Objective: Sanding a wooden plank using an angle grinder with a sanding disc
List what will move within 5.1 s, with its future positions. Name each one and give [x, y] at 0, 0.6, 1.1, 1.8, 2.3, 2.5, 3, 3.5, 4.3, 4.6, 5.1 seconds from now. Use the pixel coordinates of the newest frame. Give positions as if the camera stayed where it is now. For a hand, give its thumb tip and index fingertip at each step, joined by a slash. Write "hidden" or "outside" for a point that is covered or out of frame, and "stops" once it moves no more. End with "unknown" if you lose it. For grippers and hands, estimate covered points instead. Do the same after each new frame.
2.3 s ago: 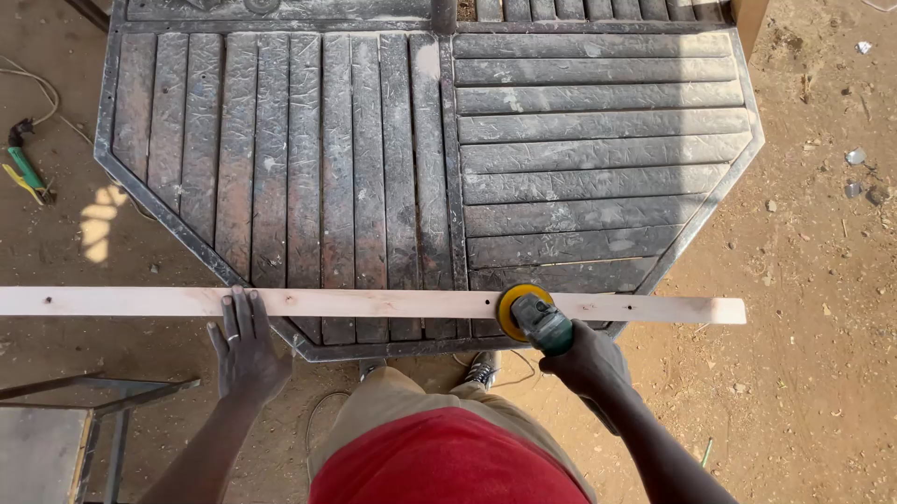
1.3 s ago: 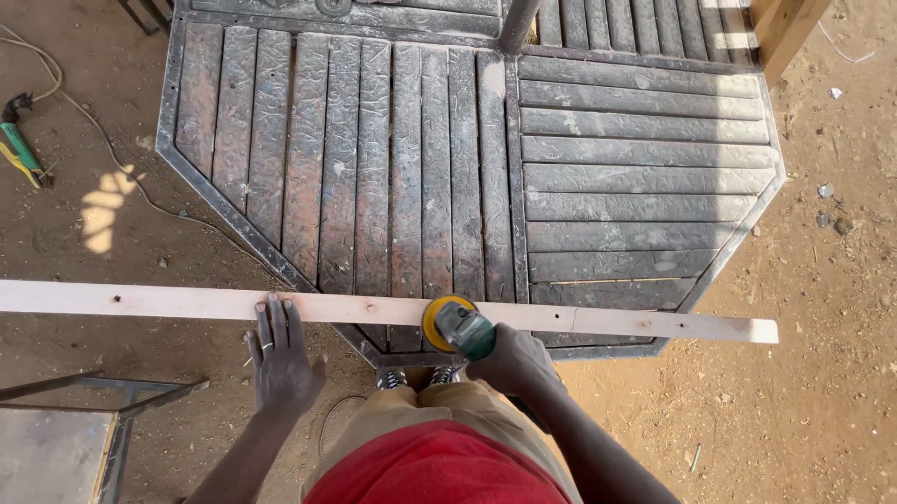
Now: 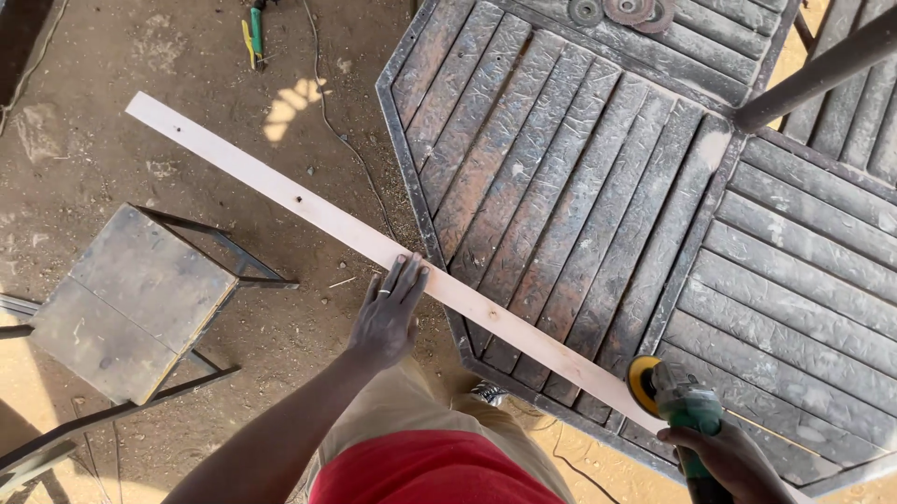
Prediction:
long pale wooden plank: [484, 311] [425, 276] [424, 276] [363, 239] [283, 188] [256, 174] [274, 183] [287, 191] [417, 269] [440, 283] [473, 289]
green angle grinder with yellow sanding disc: [691, 417] [565, 326] [526, 301] [467, 265] [291, 157] [247, 129] [156, 83] [240, 123] [685, 399] [747, 459] [689, 457]
left hand: [410, 315]/[424, 268] [340, 251]/[339, 218] [257, 174]/[221, 179] [138, 133]/[211, 156] [145, 147]/[212, 153] [149, 149]/[217, 151] [172, 158]/[226, 159] [176, 156]/[227, 162] [203, 146]/[226, 176] [326, 182]/[339, 207] [371, 225]/[381, 211]
right hand: [660, 437]/[674, 446] [536, 351]/[565, 352] unknown

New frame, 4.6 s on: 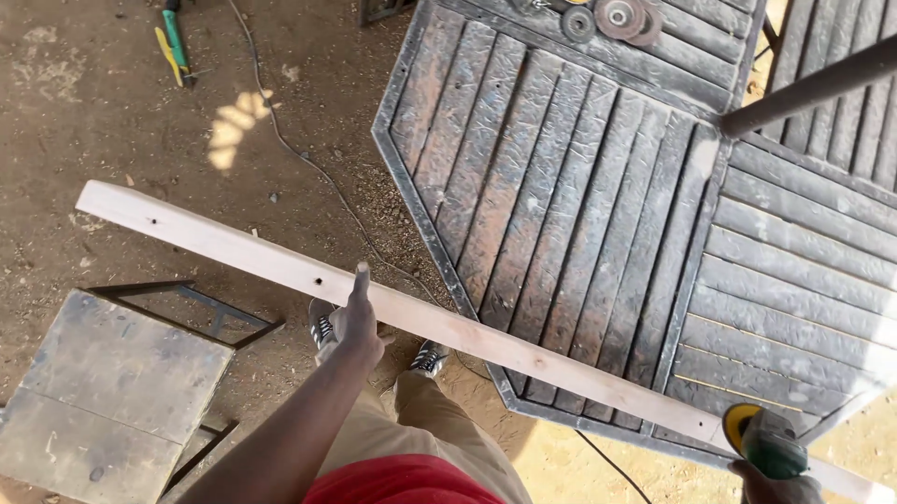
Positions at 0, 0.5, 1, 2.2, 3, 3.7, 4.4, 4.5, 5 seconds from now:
long pale wooden plank: [491, 346] [519, 342] [516, 342] [476, 321] [320, 235] [333, 242] [396, 279] [428, 298] [495, 332]
green angle grinder with yellow sanding disc: [771, 448] [735, 464] [702, 436] [582, 355] [295, 172] [232, 138] [457, 284] [499, 310] [712, 447]
left hand: [357, 263]/[361, 275] [405, 294]/[409, 274] [314, 242]/[324, 251] [249, 219]/[229, 207] [251, 210]/[245, 202] [254, 216]/[250, 206] [264, 225]/[257, 221] [277, 232]/[277, 232] [351, 227]/[296, 269]
right hand: [733, 464]/[762, 475] [693, 470]/[713, 476] [670, 448]/[677, 465] [558, 367]/[567, 370] [266, 179]/[298, 182] [196, 146]/[229, 149] [433, 299]/[445, 299] [476, 327]/[486, 327] [677, 450]/[706, 467]

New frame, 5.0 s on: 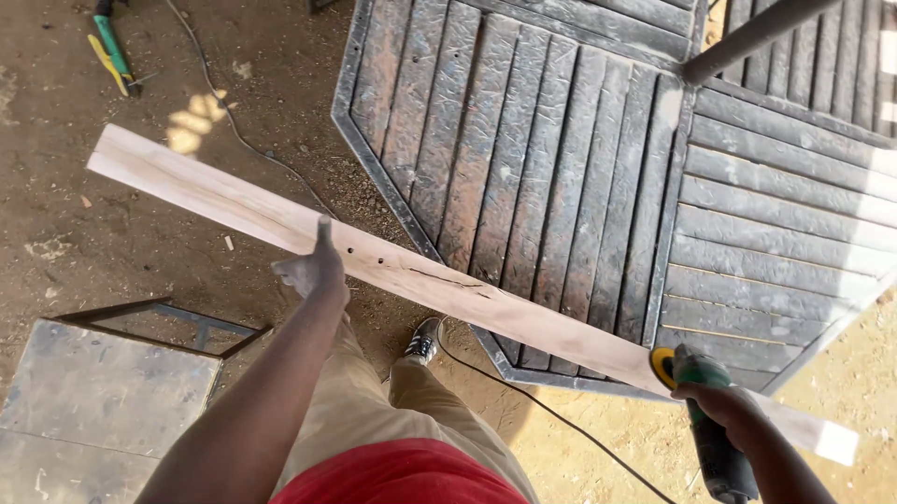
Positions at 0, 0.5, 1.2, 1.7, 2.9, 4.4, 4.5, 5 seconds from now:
long pale wooden plank: [484, 305] [491, 311] [480, 330] [480, 298] [314, 259] [412, 281] [443, 286] [477, 297]
green angle grinder with yellow sanding disc: [705, 388] [708, 409] [666, 366] [684, 359] [289, 222] [456, 264] [508, 281] [770, 373]
left hand: [324, 217]/[273, 269] [313, 218]/[264, 253] [274, 308]/[266, 296] [284, 260]/[287, 244] [84, 242]/[157, 223] [129, 210]/[165, 223] [128, 212]/[161, 226] [240, 207]/[229, 272]
right hand: [672, 396]/[701, 407] [672, 419]/[710, 433] [635, 377]/[659, 381] [651, 373]/[664, 378] [248, 244]/[287, 237] [428, 286]/[456, 282] [479, 298]/[504, 298] [735, 383]/[771, 402]

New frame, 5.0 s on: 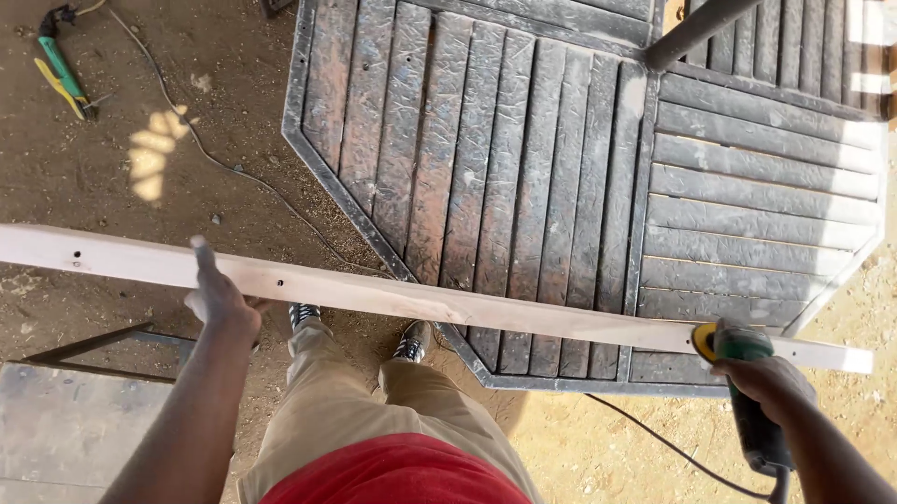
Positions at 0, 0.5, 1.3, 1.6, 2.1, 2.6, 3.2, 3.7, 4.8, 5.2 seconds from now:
long pale wooden plank: [448, 305] [448, 306] [458, 307] [447, 304] [360, 288] [271, 264] [268, 265] [335, 283] [483, 312] [483, 309]
green angle grinder with yellow sanding disc: [744, 358] [722, 390] [649, 336] [581, 313] [377, 257] [167, 193] [102, 182] [297, 237] [685, 384] [609, 391]
left hand: [190, 239]/[191, 302] [260, 264]/[260, 254] [125, 251]/[151, 255] [115, 243]/[89, 245] [121, 248]/[95, 251] [116, 255]/[140, 243] [115, 249]/[145, 238] [129, 254]/[158, 248] [325, 309]/[299, 256] [290, 296]/[305, 238]
right hand: [710, 371]/[747, 387] [686, 400]/[706, 413] [628, 354]/[641, 356] [562, 331]/[574, 337] [361, 281]/[371, 279] [131, 214]/[176, 207] [56, 201]/[114, 187] [259, 258]/[300, 252] [646, 397]/[663, 400] [574, 402]/[590, 403]

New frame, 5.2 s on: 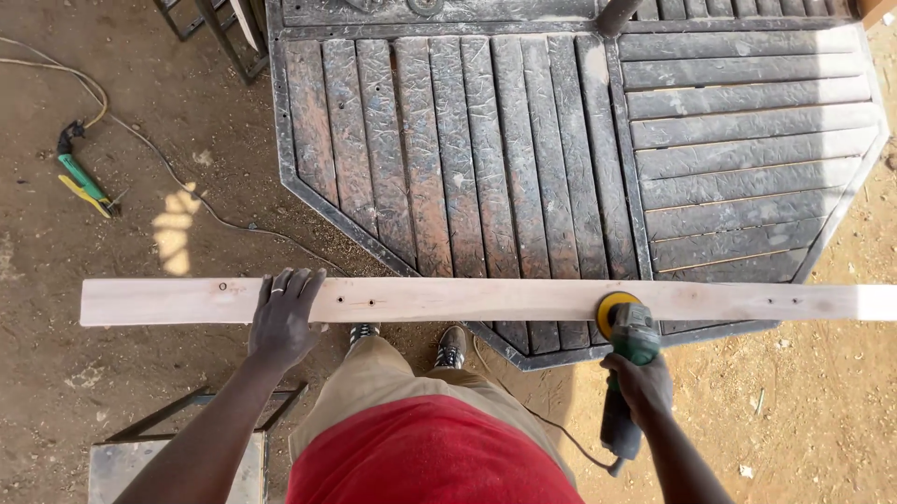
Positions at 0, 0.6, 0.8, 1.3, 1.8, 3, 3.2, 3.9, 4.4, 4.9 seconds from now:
long pale wooden plank: [498, 298] [471, 299] [476, 299] [502, 297] [507, 301] [540, 302] [543, 301] [525, 302] [459, 294] [385, 298]
green angle grinder with yellow sanding disc: [635, 347] [531, 337] [619, 344] [478, 340] [576, 338] [575, 337] [697, 347] [603, 326] [470, 323] [411, 325]
left hand: [319, 327]/[320, 271] [314, 333]/[319, 278] [318, 331]/[321, 277] [323, 329]/[322, 273] [323, 326]/[327, 272] [358, 341]/[345, 284] [358, 341]/[347, 283] [353, 334]/[351, 288] [143, 293]/[80, 287] [45, 264]/[87, 284]
right hand: [604, 365]/[620, 363] [505, 359]/[537, 349] [585, 354]/[601, 360] [460, 366]/[488, 348] [547, 356]/[575, 351] [565, 368]/[583, 347] [670, 363]/[685, 368] [576, 344]/[602, 340] [444, 350]/[475, 334] [379, 350]/[413, 341]

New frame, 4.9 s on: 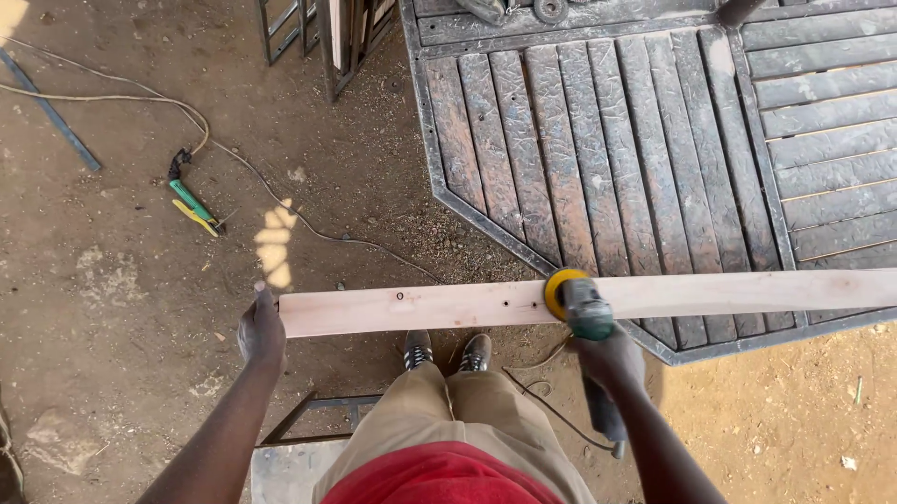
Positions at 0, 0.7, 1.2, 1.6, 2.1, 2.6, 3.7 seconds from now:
long pale wooden plank: [624, 297] [634, 308] [607, 304] [536, 300] [530, 297] [527, 297] [550, 304]
green angle grinder with yellow sanding disc: [590, 322] [441, 340] [603, 354] [332, 353] [454, 342] [399, 329] [395, 354]
left hand: [261, 282]/[280, 298] [248, 287]/[278, 299] [245, 279]/[280, 297] [237, 258]/[284, 295] [234, 244]/[276, 276] [212, 252]/[263, 275] [223, 267]/[273, 281]
right hand: [566, 347]/[588, 338] [439, 373]/[459, 347] [573, 375]/[605, 368] [324, 383]/[353, 356] [419, 364]/[458, 361] [363, 358]/[404, 348] [375, 389]/[408, 369]

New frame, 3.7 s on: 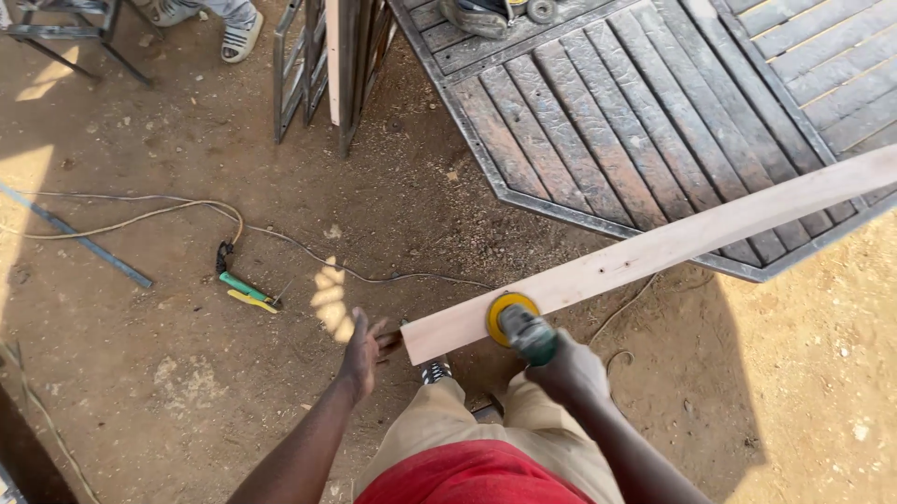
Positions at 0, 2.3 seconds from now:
long pale wooden plank: [673, 244] [806, 183]
green angle grinder with yellow sanding disc: [534, 340] [873, 198]
left hand: [356, 311]/[389, 317] [490, 302]/[451, 296]
right hand: [531, 376]/[549, 351] [857, 220]/[864, 216]

